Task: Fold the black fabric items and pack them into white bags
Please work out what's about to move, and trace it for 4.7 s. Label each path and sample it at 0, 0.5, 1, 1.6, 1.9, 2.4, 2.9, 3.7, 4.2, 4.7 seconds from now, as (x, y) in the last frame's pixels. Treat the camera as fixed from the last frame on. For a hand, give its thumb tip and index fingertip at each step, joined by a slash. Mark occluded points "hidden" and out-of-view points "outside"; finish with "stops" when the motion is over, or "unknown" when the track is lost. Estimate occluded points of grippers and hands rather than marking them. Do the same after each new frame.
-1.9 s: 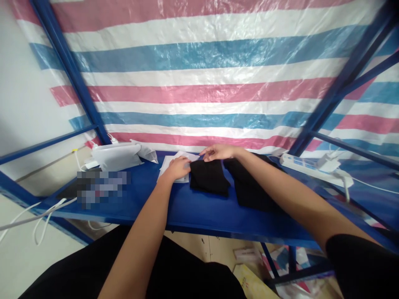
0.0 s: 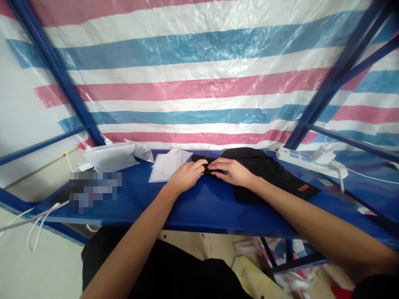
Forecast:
black fabric item: (206, 165) (205, 170) (210, 171) (207, 169) (208, 169) (207, 168) (208, 169) (209, 170) (210, 171) (210, 158)
left hand: (201, 173)/(205, 173) (200, 166)/(200, 167) (204, 172)/(209, 169) (208, 171)/(209, 168) (207, 171)/(207, 168) (206, 164)/(203, 167) (203, 177)/(205, 168) (205, 178)/(208, 159) (203, 181)/(206, 157) (186, 163)/(187, 153)
right hand: (213, 175)/(206, 171) (211, 169)/(208, 167) (211, 167)/(209, 168) (211, 171)/(205, 167) (210, 173)/(206, 167) (210, 174)/(205, 165) (209, 174)/(203, 164) (215, 180)/(207, 164) (211, 178)/(205, 158) (215, 164)/(215, 152)

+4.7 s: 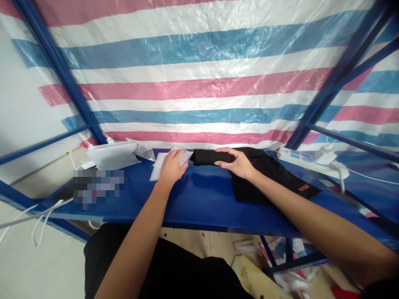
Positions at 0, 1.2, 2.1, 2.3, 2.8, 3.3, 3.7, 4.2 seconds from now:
black fabric item: (211, 157) (209, 155) (201, 161) (202, 164) (210, 156) (209, 168) (206, 165) (208, 163)
white translucent bag: (183, 158) (180, 158) (187, 147) (191, 150) (187, 159) (194, 169) (194, 168) (198, 166)
left hand: (186, 162)/(188, 153) (172, 159)/(179, 158) (194, 168)/(197, 150) (198, 174)/(202, 153) (195, 165)/(194, 143) (204, 179)/(206, 156) (204, 174)/(204, 155) (199, 164)/(205, 162)
right hand: (216, 163)/(215, 152) (217, 159)/(217, 151) (214, 169)/(200, 170) (213, 172)/(201, 171) (215, 162)/(213, 153) (208, 175)/(203, 167) (213, 168)/(205, 158) (207, 170)/(203, 164)

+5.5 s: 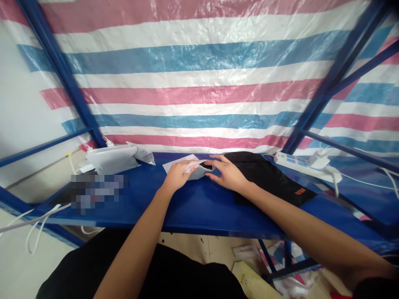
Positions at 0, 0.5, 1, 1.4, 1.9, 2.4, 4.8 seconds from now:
white translucent bag: (196, 170) (196, 167) (194, 170) (194, 168) (202, 169) (197, 169) (109, 144)
left hand: (196, 166)/(202, 163) (193, 158)/(196, 155) (189, 162)/(183, 146) (216, 164)/(218, 164) (204, 163)/(205, 166) (185, 160)/(187, 162) unknown
right hand: (207, 174)/(203, 164) (208, 170)/(210, 153) (214, 165)/(214, 162) (214, 167)/(214, 165) (213, 163)/(215, 164) (217, 157)/(219, 159) (143, 152)/(154, 147)

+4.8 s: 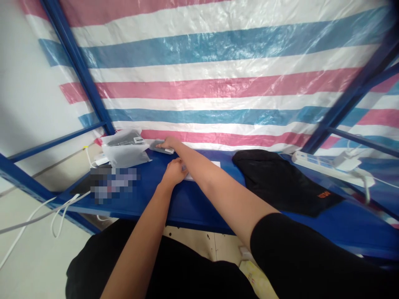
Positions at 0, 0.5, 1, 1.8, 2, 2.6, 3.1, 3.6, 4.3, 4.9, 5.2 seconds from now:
black fabric item with orange logo: (279, 181) (279, 181) (279, 181) (273, 176) (237, 193) (230, 189) (224, 190) (207, 189) (217, 200) (219, 187) (215, 183)
white translucent bag: hidden hidden (197, 172) (189, 164) (178, 169) stops
right hand: (155, 147)/(165, 143) (149, 148)/(152, 138) (149, 144)/(156, 138) (227, 178)/(230, 166) (215, 170)/(210, 165) (240, 159)/(241, 154) (209, 153)/(209, 144) (203, 149)/(203, 153) (224, 150)/(221, 149) (222, 153)/(221, 150) (222, 153)/(221, 149)

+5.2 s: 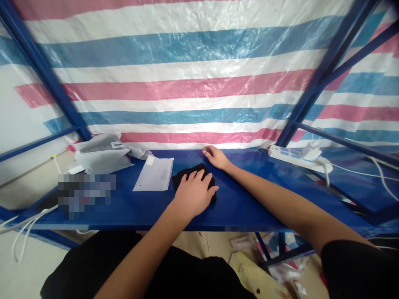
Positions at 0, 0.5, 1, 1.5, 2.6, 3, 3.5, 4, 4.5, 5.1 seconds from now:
black fabric item with orange logo: (195, 183) (197, 193) (220, 207) (200, 176) (195, 165) (195, 166) (197, 165) (200, 166) stops
left hand: (216, 186)/(212, 178) (229, 224)/(220, 189) (209, 183)/(215, 173) (194, 158)/(194, 151) (184, 167)/(189, 154) (193, 172)/(200, 164) (188, 175)/(197, 174) (195, 176)/(195, 170) (192, 171)/(196, 170) (191, 165)/(194, 164)
right hand: (204, 152)/(204, 148) (203, 152)/(203, 149) (203, 152)/(203, 150) (202, 164)/(203, 157) (203, 165)/(200, 159) (202, 173)/(196, 168) (212, 182)/(202, 175) (209, 170)/(206, 168) (210, 180)/(201, 169) (206, 167)/(201, 164)

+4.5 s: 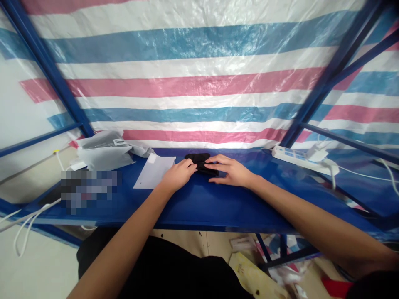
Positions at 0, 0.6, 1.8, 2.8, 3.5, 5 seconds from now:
black fabric item with orange logo: (202, 164) (203, 166) (206, 166) (208, 173) (208, 172) (212, 156)
left hand: (194, 170)/(198, 169) (194, 163)/(197, 162) (201, 171)/(206, 164) (202, 170)/(202, 171) (199, 182)/(202, 168) (168, 164)/(168, 166)
right hand: (212, 179)/(203, 167) (209, 165)/(203, 162) (208, 171)/(203, 165) (208, 184)/(201, 167) (205, 180)/(202, 167) (215, 163)/(215, 152)

